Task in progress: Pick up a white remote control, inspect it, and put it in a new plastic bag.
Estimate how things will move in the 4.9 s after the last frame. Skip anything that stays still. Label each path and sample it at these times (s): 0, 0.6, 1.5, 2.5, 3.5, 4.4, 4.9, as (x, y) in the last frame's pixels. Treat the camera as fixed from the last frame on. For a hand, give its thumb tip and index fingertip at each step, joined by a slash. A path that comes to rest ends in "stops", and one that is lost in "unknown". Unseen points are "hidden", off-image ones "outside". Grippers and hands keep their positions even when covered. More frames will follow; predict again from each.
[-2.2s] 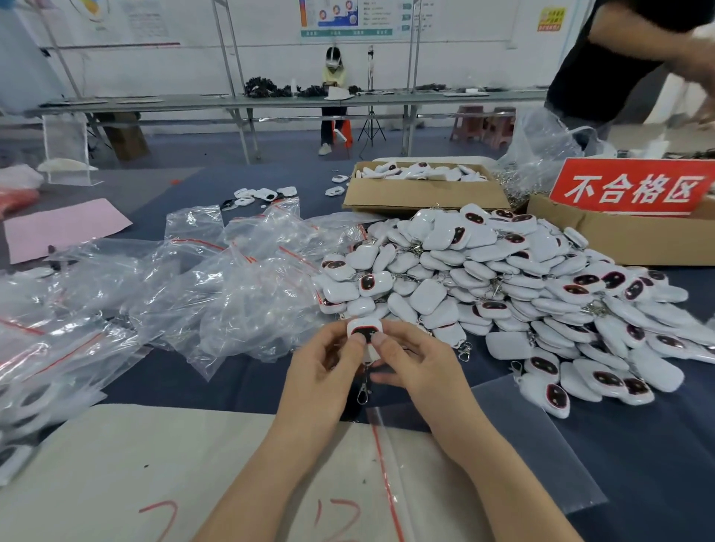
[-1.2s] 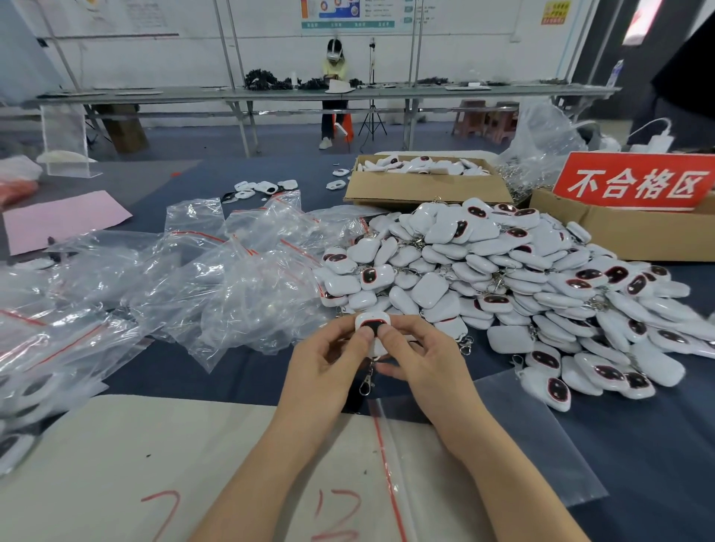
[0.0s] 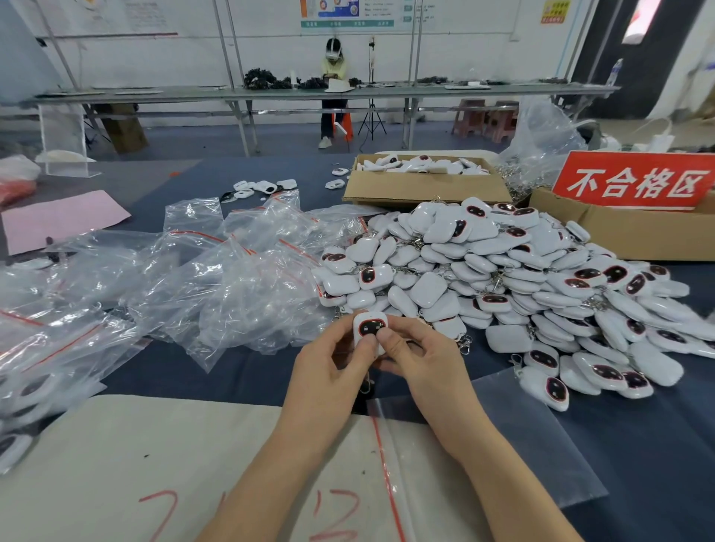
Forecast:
white keychain remote control: (370, 331) (372, 333) (382, 326) (381, 326) (379, 323) (380, 329) (388, 326)
left hand: (372, 335)/(387, 318) (370, 333)/(389, 315) (377, 336)/(385, 310) (363, 331)/(364, 318) (366, 324)/(376, 308) (367, 332)/(374, 314) (363, 320)/(383, 343)
right hand: (380, 330)/(373, 319) (379, 334)/(372, 323) (385, 328)/(388, 291) (384, 324)/(373, 307) (377, 331)/(380, 311) (384, 333)/(383, 304) (394, 330)/(389, 315)

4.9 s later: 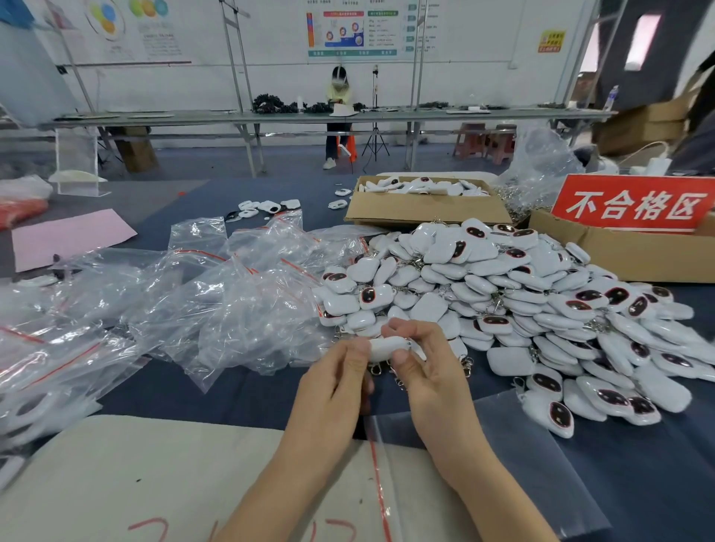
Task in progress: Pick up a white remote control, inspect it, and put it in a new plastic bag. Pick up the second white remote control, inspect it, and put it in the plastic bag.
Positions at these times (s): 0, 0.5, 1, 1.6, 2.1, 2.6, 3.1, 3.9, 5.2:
white keychain remote control: (387, 348) (379, 348) (378, 351) (378, 354) (376, 350) (354, 339) (338, 343) (383, 404) (467, 509)
clear zip bag with red stripe: (483, 473) (483, 473) (483, 473) (483, 473) (483, 473) (483, 473) (507, 478) (508, 480) (508, 491)
left hand: (361, 342)/(382, 365) (362, 349)/(371, 330) (360, 361)/(377, 343) (372, 359)/(385, 340) (365, 348)/(374, 331) (355, 341)/(354, 307) (327, 332)/(342, 315) (373, 377)/(383, 381) (431, 425)/(439, 377)
right hand: (393, 351)/(388, 336) (386, 354)/(387, 331) (384, 360)/(382, 339) (385, 365)/(382, 349) (383, 365)/(379, 347) (382, 346)/(387, 314) (370, 377)/(403, 420) (407, 339)/(420, 398) (420, 316)/(412, 380)

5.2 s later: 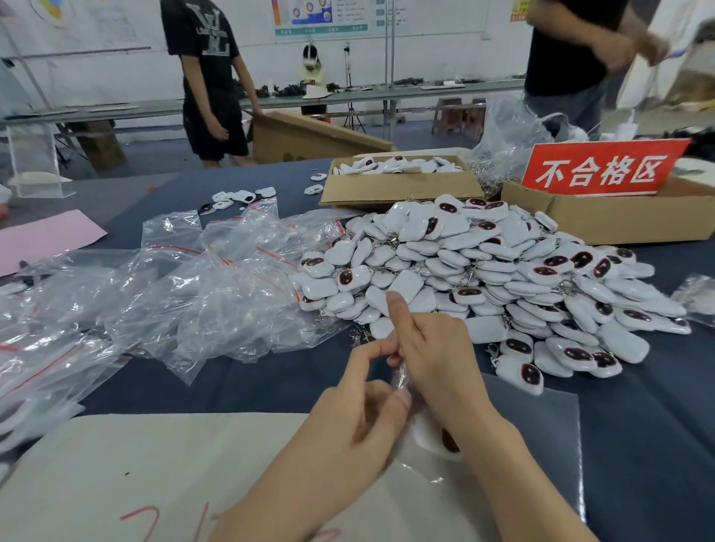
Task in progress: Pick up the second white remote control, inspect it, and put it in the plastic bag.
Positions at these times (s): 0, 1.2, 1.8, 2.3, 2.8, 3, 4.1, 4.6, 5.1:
clear zip bag with red stripe: (480, 447) (436, 444) stops
white keychain remote control: (383, 327) (387, 329) (351, 323) (347, 331) (343, 331) (343, 332) (345, 333) (346, 331) (340, 324)
left hand: (406, 394)/(411, 348) (327, 348)/(345, 342) (343, 332)/(350, 321) (336, 330)/(345, 326) (334, 329)/(343, 324) (336, 330)/(344, 330) (336, 328)/(347, 327) (352, 339)/(348, 315) (336, 331)/(339, 320)
right hand: (393, 293)/(391, 355) (376, 340)/(387, 317) (359, 333)/(344, 322) (358, 328)/(342, 315) (356, 329)/(341, 307) (355, 330)/(341, 312) (353, 327)/(340, 316) (357, 327)/(344, 313) (356, 327)/(352, 301)

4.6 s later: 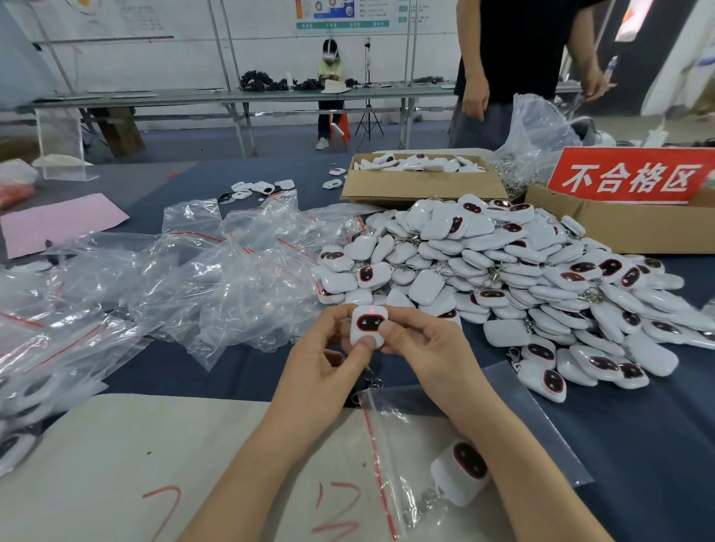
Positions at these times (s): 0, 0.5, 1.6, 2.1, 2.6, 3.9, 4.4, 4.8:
left hand: (375, 334)/(372, 309) (358, 326)/(362, 314) (373, 333)/(374, 313) (369, 333)/(373, 311) (351, 312)/(362, 315) (366, 334)/(365, 313) (367, 326)/(370, 316) (377, 331)/(384, 312)
right hand: (379, 323)/(367, 308) (379, 322)/(375, 296) (379, 330)/(367, 309) (379, 330)/(369, 309) (368, 340)/(366, 322) (381, 327)/(382, 308) (381, 328)/(381, 313) (385, 320)/(378, 300)

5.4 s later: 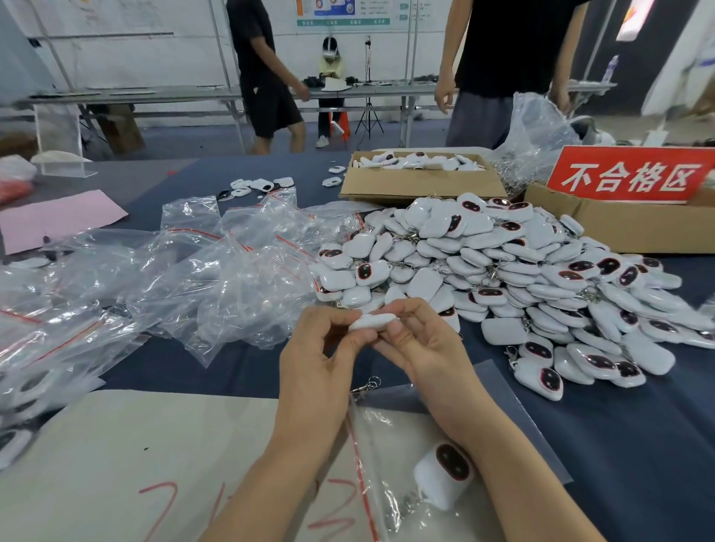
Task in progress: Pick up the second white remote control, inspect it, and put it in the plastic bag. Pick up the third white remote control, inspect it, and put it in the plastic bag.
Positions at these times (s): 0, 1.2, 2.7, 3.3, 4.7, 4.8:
clear zip bag with red stripe: (456, 445) (456, 445) (458, 418) (450, 422) stops
white keychain remote control: (372, 322) (332, 311) (427, 391) (410, 413) stops
white keychain remote control: (397, 297) (397, 297) (397, 297) (397, 297) (394, 325) (395, 325)
left hand: (366, 328)/(364, 319) (324, 310)/(351, 313) (380, 373)/(395, 342) (373, 323)/(380, 295) (394, 322)/(404, 320) (394, 321)/(404, 319)
right hand: (386, 321)/(381, 315) (377, 330)/(363, 321) (391, 333)/(380, 325) (405, 320)/(397, 313) stops

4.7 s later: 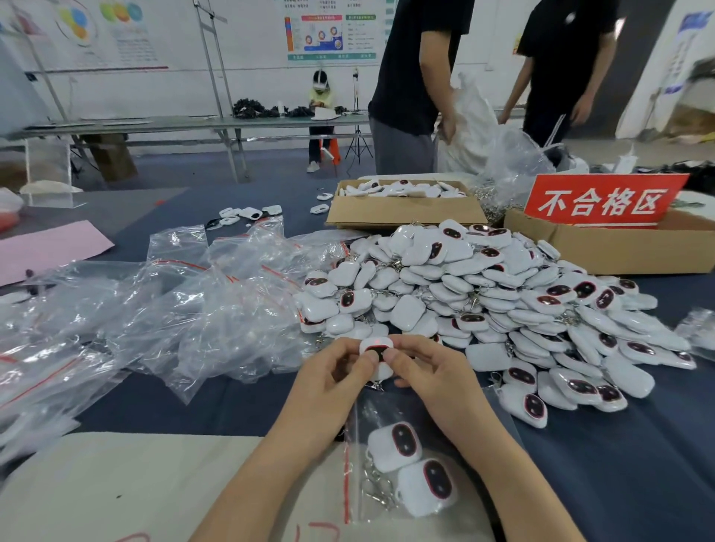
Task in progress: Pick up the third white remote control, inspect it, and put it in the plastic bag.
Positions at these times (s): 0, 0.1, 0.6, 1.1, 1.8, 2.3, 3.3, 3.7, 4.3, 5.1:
left hand: (376, 352)/(386, 350) (376, 351)/(386, 349) (378, 352)/(390, 347) (387, 363)/(391, 346) (378, 356)/(385, 343) (378, 358)/(386, 352) (366, 345)/(381, 340) (362, 355)/(376, 335) (365, 368)/(378, 340) (364, 357)/(371, 332)
right hand: (385, 352)/(381, 340) (385, 353)/(381, 341) (386, 353)/(384, 343) (387, 351)/(382, 341) (387, 351)/(383, 334) (389, 359)/(384, 347) (379, 359)/(369, 341) (373, 369)/(369, 347) (386, 358)/(387, 338) (385, 372)/(385, 370)

